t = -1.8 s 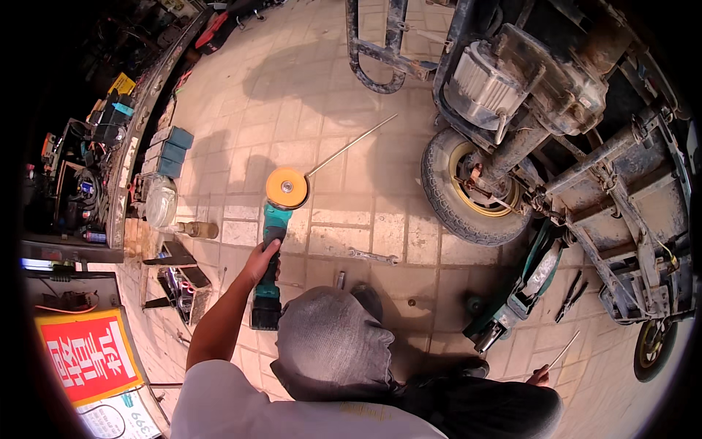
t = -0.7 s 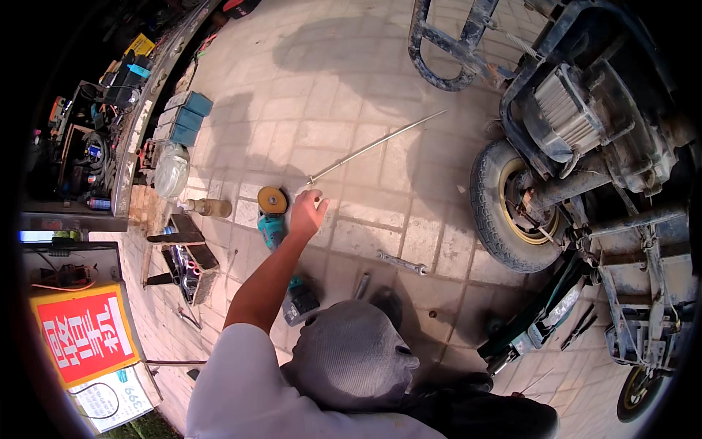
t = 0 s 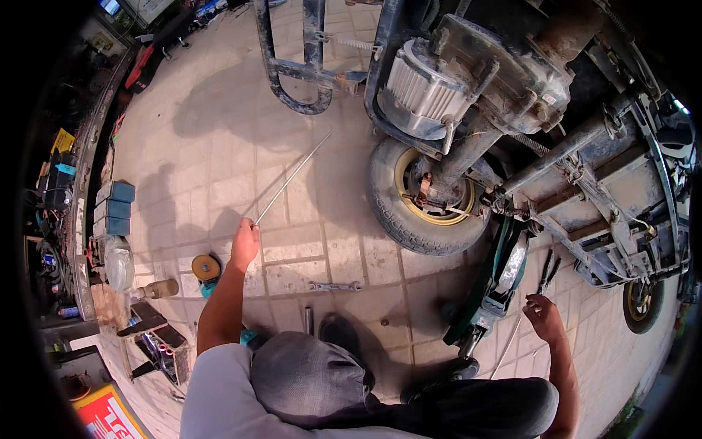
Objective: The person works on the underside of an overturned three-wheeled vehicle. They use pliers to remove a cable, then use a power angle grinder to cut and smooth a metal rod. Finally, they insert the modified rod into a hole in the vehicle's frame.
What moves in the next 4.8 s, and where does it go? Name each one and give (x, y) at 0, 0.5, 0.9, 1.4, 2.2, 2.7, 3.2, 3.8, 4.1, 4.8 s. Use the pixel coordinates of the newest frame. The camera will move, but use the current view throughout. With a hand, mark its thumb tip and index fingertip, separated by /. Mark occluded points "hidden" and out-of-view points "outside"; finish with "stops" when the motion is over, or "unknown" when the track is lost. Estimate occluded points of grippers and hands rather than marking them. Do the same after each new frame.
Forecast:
threaded metal rod with nut: (287, 183) (329, 302) (449, 302) (473, 302) (477, 297) (480, 290) (491, 290) (494, 270) (499, 278) (497, 279)
small metal barrel pin: hidden hidden (324, 236) (373, 234) (383, 243) (389, 235) (403, 239) (588, 97) (614, 105) hidden
left hand: (256, 226)/(251, 224) (268, 298)/(272, 287) (327, 251)/(318, 222) (366, 230)/(374, 219) (381, 244)/(384, 227) (379, 234)/(380, 224) (402, 253)/(414, 237) (594, 103)/(580, 93) (616, 111)/(601, 92) (592, 93)/(581, 87)
right hand: (524, 309)/(527, 299) (361, 300)/(350, 270) (444, 285)/(441, 296) (466, 294)/(469, 298) (472, 293)/(474, 291) (473, 288)/(477, 283) (480, 285)/(482, 281) (488, 274)/(488, 272) (490, 280)/(490, 276) (487, 280)/(488, 277)

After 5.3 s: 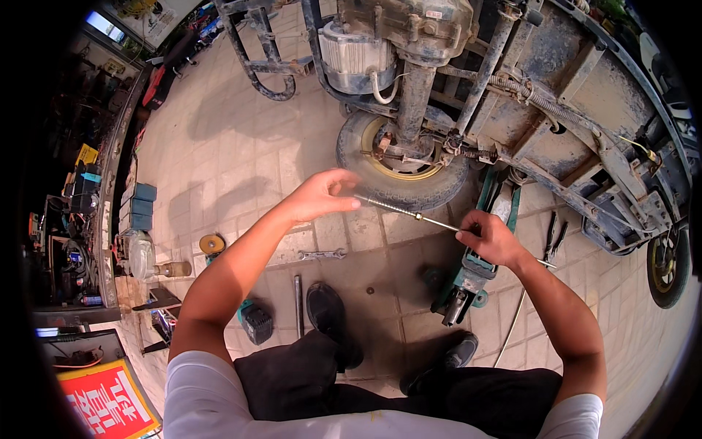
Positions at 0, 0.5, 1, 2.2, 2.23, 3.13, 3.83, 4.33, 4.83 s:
threaded metal rod with nut: (452, 228) (448, 243) (453, 246) (461, 253) (458, 252) (435, 263) (438, 253) stops
left hand: (357, 203)/(360, 186) (365, 242)/(369, 227) (368, 240)/(368, 230) (374, 246)/(374, 229) (383, 250)/(384, 233) (405, 264)/(401, 254) (411, 256)/(405, 246) stops
right hand: (460, 238)/(466, 235) (449, 250)/(455, 247) (464, 253)/(467, 252) (467, 257)/(471, 255) (462, 257)/(466, 255) (445, 271)/(450, 272) (448, 258)/(454, 258) stops

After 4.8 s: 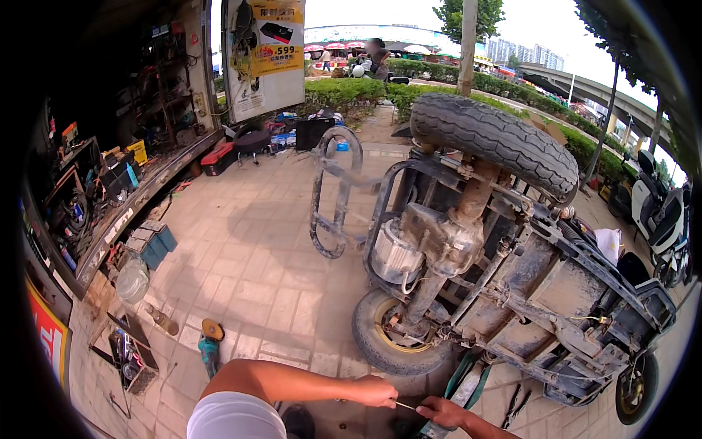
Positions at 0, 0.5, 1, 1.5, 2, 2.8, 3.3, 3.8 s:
threaded metal rod with nut: (411, 408) (413, 409) (414, 409) (416, 405) (417, 406) (427, 403) (437, 366) (438, 386)
left hand: (392, 407)/(385, 400) (394, 406)/(388, 400) (396, 405)/(389, 398) (402, 391)/(401, 379) (395, 393)/(395, 371) (390, 340)/(389, 343) (413, 260)/(497, 286) (464, 264)/(533, 270)
right hand: (417, 410)/(420, 411) (416, 410)/(421, 416) (416, 412)/(421, 416) (412, 410)/(420, 411) (410, 407)/(416, 410) (415, 400)/(419, 404) (442, 373)/(439, 384) (422, 372)/(426, 378)

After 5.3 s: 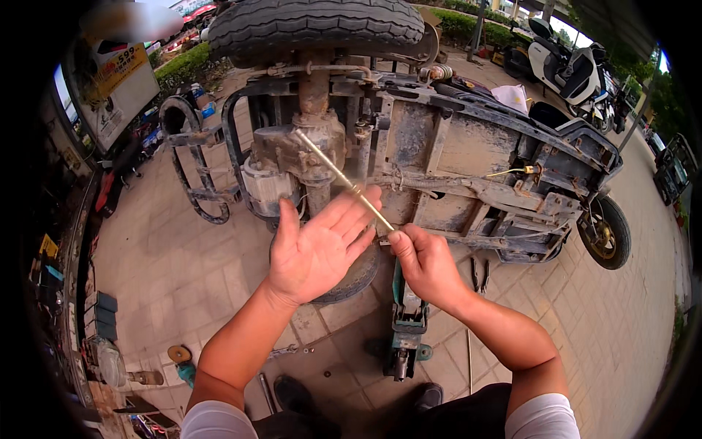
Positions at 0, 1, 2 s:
threaded metal rod with nut: (386, 225) (365, 252) (359, 254)
left hand: (276, 195)/(364, 184) (317, 223)/(338, 206) (306, 219)/(326, 209)
right hand: (391, 236)/(397, 249) (367, 258)/(375, 271) (363, 262)/(376, 279)

